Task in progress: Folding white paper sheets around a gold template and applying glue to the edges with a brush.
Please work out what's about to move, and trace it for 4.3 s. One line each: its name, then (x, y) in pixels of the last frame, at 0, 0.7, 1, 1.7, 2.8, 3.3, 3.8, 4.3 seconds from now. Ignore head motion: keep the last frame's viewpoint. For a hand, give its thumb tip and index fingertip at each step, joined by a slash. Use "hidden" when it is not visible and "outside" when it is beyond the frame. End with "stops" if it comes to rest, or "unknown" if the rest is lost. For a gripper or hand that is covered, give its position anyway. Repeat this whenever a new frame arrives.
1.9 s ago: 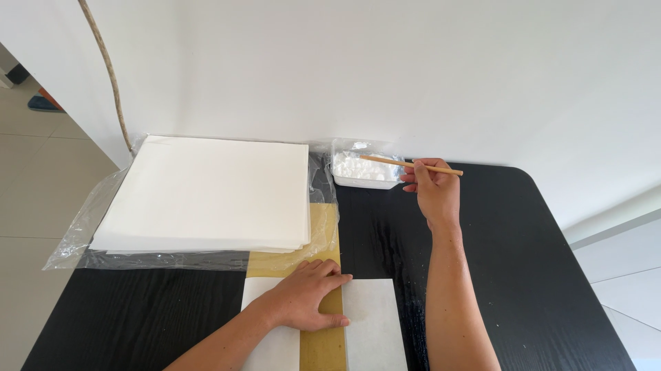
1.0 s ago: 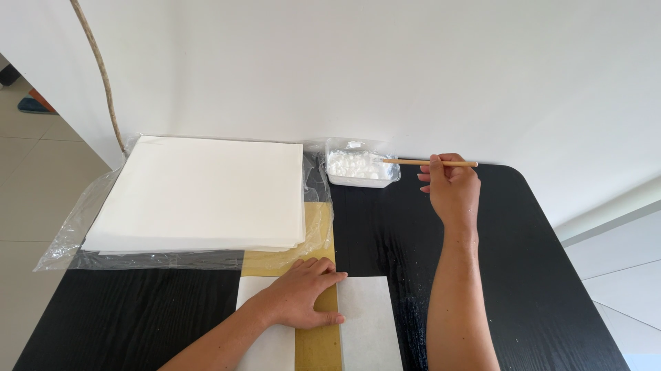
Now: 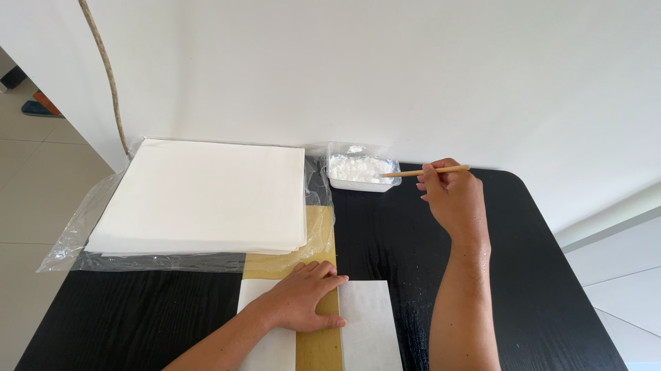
wooden-handled glue brush: (421, 172) (406, 166) (406, 169) (423, 167) (398, 169) (416, 167) (401, 167) (373, 165)
right hand: (427, 167)/(421, 175) (417, 163)/(412, 166) (414, 171)/(407, 169) (436, 168)/(430, 166) (412, 163)/(405, 168) (435, 154)/(423, 165) (410, 153)/(404, 164) (376, 163)/(372, 165)

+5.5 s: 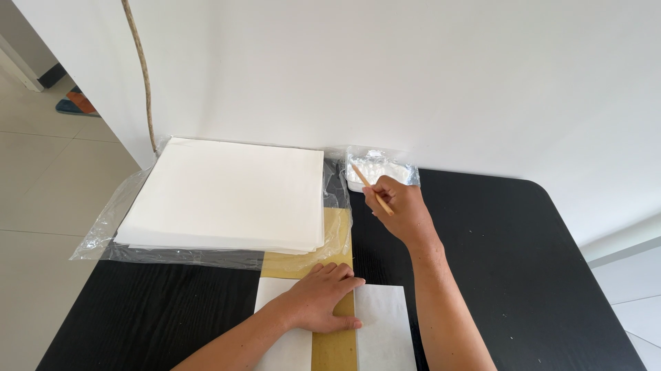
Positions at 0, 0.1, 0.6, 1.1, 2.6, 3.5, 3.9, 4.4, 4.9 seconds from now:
wooden-handled glue brush: (372, 190) (372, 190) (436, 167) (483, 190) outside (522, 321) (491, 323) stops
left hand: (362, 324)/(363, 285) (363, 324)/(363, 284) (361, 329)/(363, 284) (360, 332)/(365, 291) (371, 353)/(388, 314) (376, 357)/(380, 299) (377, 368)/(385, 312) stops
right hand: (367, 192)/(377, 205) (368, 196)/(378, 207) (443, 159)/(435, 165) (507, 180)/(490, 188) outside/(506, 358) (488, 301)/(478, 292) (456, 304)/(444, 299) stops

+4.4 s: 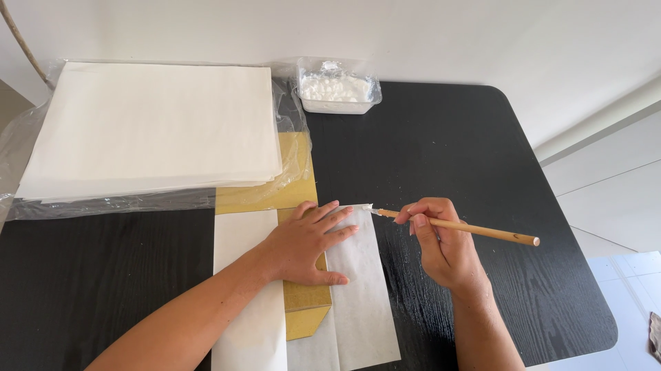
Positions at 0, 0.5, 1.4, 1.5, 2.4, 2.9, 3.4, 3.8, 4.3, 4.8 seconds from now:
wooden-handled glue brush: (450, 225) (452, 227) (449, 228) (455, 230) (458, 231) (462, 229) (463, 227) (467, 231) (474, 231) (503, 244)
right hand: (421, 214)/(411, 212) (423, 213)/(412, 213) (421, 219)/(407, 220) (424, 219)/(410, 221) (428, 224)/(413, 227) (432, 223)/(416, 227) (434, 222)/(417, 226) (435, 219)/(420, 221) (439, 221)/(422, 223) (461, 232)/(442, 235)

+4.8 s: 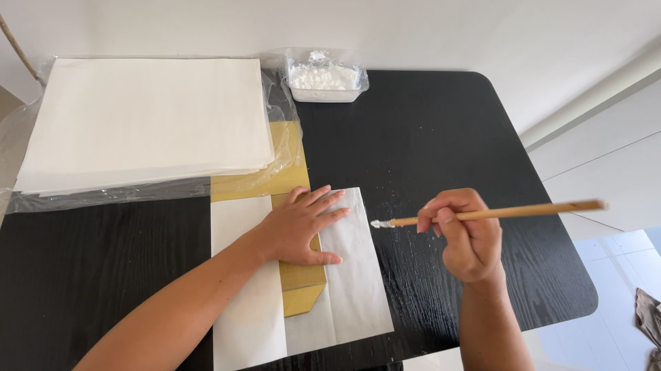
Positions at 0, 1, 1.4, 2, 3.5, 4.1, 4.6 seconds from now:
wooden-handled glue brush: (482, 214) (459, 210) (458, 235) (452, 230) (469, 257) (464, 275) (472, 283)
left hand: (341, 264)/(346, 217) (342, 264)/(347, 217) (342, 264)/(346, 218) (342, 264)/(346, 217) (342, 264)/(344, 212) (342, 284)/(351, 249) (343, 290)/(350, 251)
right hand: (443, 206)/(427, 210) (426, 204)/(414, 207) (422, 221)/(409, 223) (417, 222)/(404, 224) (434, 244)/(420, 242) (433, 260)/(418, 259) (439, 265)/(423, 263)

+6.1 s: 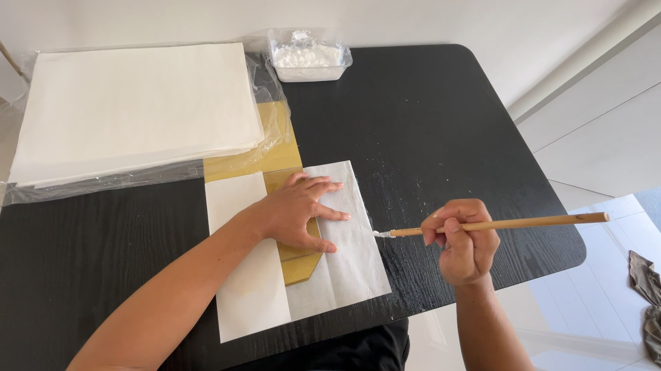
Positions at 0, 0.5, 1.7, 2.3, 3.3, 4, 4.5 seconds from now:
wooden-handled glue brush: (485, 225) (477, 246) (440, 183) (480, 205) (480, 256) (487, 267) (522, 298)
right hand: (453, 218)/(438, 219) (448, 240)/(432, 240) (429, 182)/(415, 176) (458, 201)/(444, 197) (450, 250)/(438, 253) (457, 260)/(446, 263) (494, 284)/(482, 279)

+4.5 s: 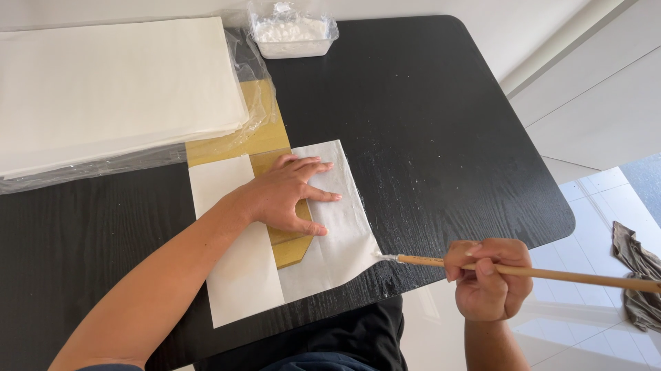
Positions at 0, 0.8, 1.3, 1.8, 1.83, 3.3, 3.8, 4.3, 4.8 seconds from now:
wooden-handled glue brush: (514, 270) (492, 276) (525, 278) (503, 258) (514, 259) (514, 293) (508, 291) (510, 292) (468, 309)
left hand: (325, 232)/(340, 201) (326, 232)/(339, 201) (324, 231)/(339, 200) (327, 230)/(340, 200) (326, 230)/(340, 200) (325, 231)/(339, 201) (325, 231)/(339, 202) (327, 236)/(340, 202) (352, 333)/(354, 269)
right hand: (486, 258)/(475, 253) (460, 266)/(446, 264) (496, 264)/(482, 259) (470, 251)/(457, 252) (479, 251)/(466, 251) (507, 285)/(493, 281) (486, 280)/(470, 276) (491, 280)/(477, 274) (467, 303)/(455, 298)

